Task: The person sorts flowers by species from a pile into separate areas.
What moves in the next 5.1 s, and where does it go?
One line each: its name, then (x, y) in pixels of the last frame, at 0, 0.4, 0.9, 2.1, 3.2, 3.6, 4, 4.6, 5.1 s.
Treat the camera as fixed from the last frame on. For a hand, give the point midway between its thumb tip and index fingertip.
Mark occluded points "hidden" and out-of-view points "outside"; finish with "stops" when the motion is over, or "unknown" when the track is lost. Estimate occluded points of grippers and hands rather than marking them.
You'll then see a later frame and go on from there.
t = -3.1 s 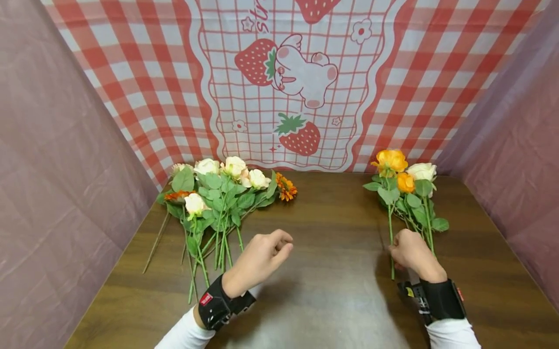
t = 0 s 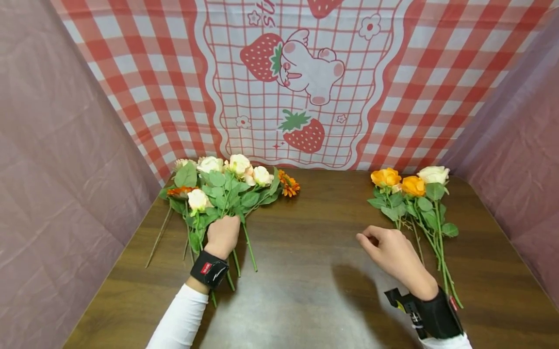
dark orange daisy: (272, 193) (271, 194) (273, 192) (270, 157) (319, 209) (321, 208) (319, 209) (314, 213) (314, 213)
left hand: (240, 227) (240, 229) (244, 233) (273, 226) (302, 251) (261, 243) (242, 236) (243, 236) (235, 232)
right hand: (363, 239) (362, 240) (361, 242) (339, 252) (325, 273) (332, 274) (333, 275) (331, 273) (326, 270)

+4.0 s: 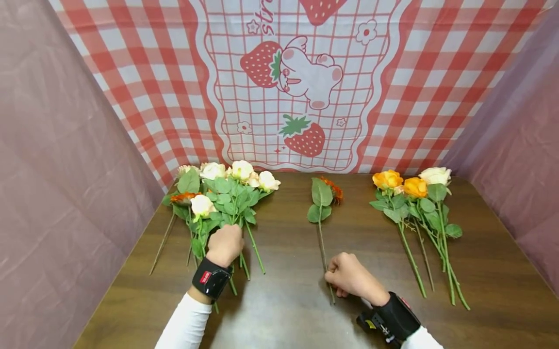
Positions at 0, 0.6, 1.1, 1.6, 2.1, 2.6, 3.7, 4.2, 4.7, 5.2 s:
cream-peach rose: hidden (238, 198) (239, 197) (223, 199) (271, 154) (349, 173) (397, 199) stops
cream rose with pink tint: (238, 194) (238, 194) (238, 194) (238, 194) (238, 194) (238, 194) (238, 194) (238, 194) (230, 200) (230, 181)
left hand: (244, 240) (246, 240) (237, 235) (229, 226) (280, 237) (319, 262) (263, 226) (229, 230) (232, 240) (240, 228)
right hand: (336, 278) (334, 275) (329, 273) (327, 272) (317, 259) (333, 245) (415, 251) (400, 241) (368, 242) (345, 247)

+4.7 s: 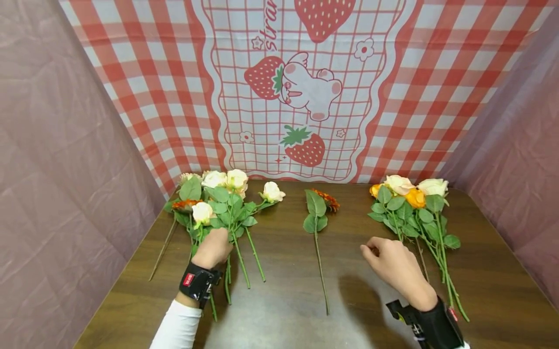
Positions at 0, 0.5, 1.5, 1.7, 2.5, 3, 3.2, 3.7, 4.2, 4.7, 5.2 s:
cream rose with pink tint: (234, 205) (236, 186) (313, 202) (327, 190) (417, 205) stops
white rose: (220, 201) (220, 201) (220, 201) (220, 201) (220, 201) (220, 201) (220, 201) (220, 201) (223, 200) (223, 183) (295, 183)
left hand: (233, 246) (241, 234) (316, 268) (307, 257) (291, 240) (270, 231) (256, 228) (232, 242) (247, 246) (234, 237) (297, 259)
right hand: (367, 250) (344, 254) (313, 266) (335, 251) (433, 259) (424, 254) (407, 248) (367, 255) (362, 257) (358, 258) (321, 266)

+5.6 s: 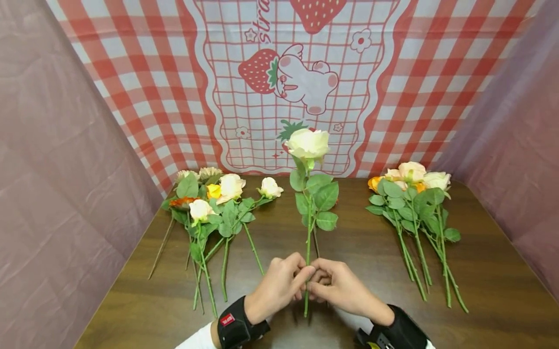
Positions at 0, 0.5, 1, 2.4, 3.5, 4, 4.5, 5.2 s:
white rose: (311, 196) (395, 149) (434, 191) stops
small cream rose: (251, 207) (251, 207) (251, 207) (251, 207) (251, 200) (284, 168) (353, 204) (420, 186)
left hand: (316, 272) (313, 254) (313, 252) (239, 235) (235, 244) (265, 238) (316, 272) (301, 254)
right hand: (310, 279) (385, 223) (436, 253) (357, 248) (350, 252) (336, 263) (317, 263) (426, 232)

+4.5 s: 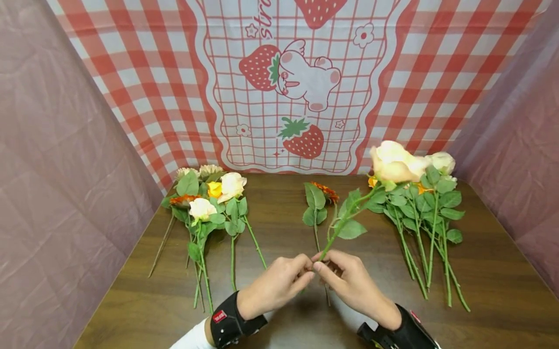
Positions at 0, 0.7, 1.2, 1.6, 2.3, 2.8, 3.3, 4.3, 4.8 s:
small cream rose: (356, 205) (423, 185) (423, 190) stops
pale pink rose: (241, 207) (241, 207) (241, 207) (241, 207) (241, 207) (239, 208) (243, 201) (333, 193) (374, 153)
left hand: (318, 271) (302, 253) (297, 250) (288, 247) (265, 252) (258, 258) (248, 246) (313, 279) (309, 263)
right hand: (319, 262) (429, 231) (434, 247) (427, 236) (381, 233) (357, 248) (352, 250) (321, 256) (363, 229)

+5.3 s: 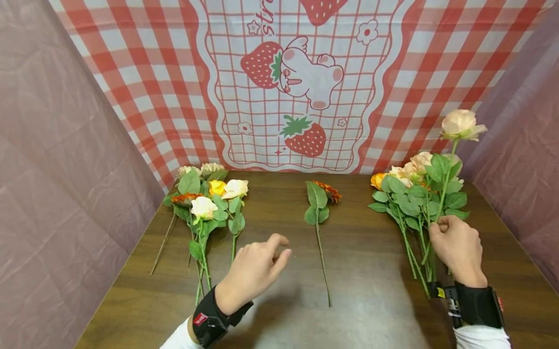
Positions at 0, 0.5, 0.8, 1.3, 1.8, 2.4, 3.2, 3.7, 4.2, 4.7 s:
pale pink rose: (449, 167) (443, 183) (445, 185) (446, 187) (452, 187) stops
cream-peach rose: (235, 210) (235, 210) (235, 210) (235, 210) (235, 210) (235, 208) (314, 168) (345, 156) (405, 181) (403, 187)
left hand: (294, 247) (287, 242) (275, 239) (248, 238) (233, 255) (240, 258) (325, 259) (303, 234) stops
right hand: (438, 223) (440, 243) (438, 248) (437, 251) unknown

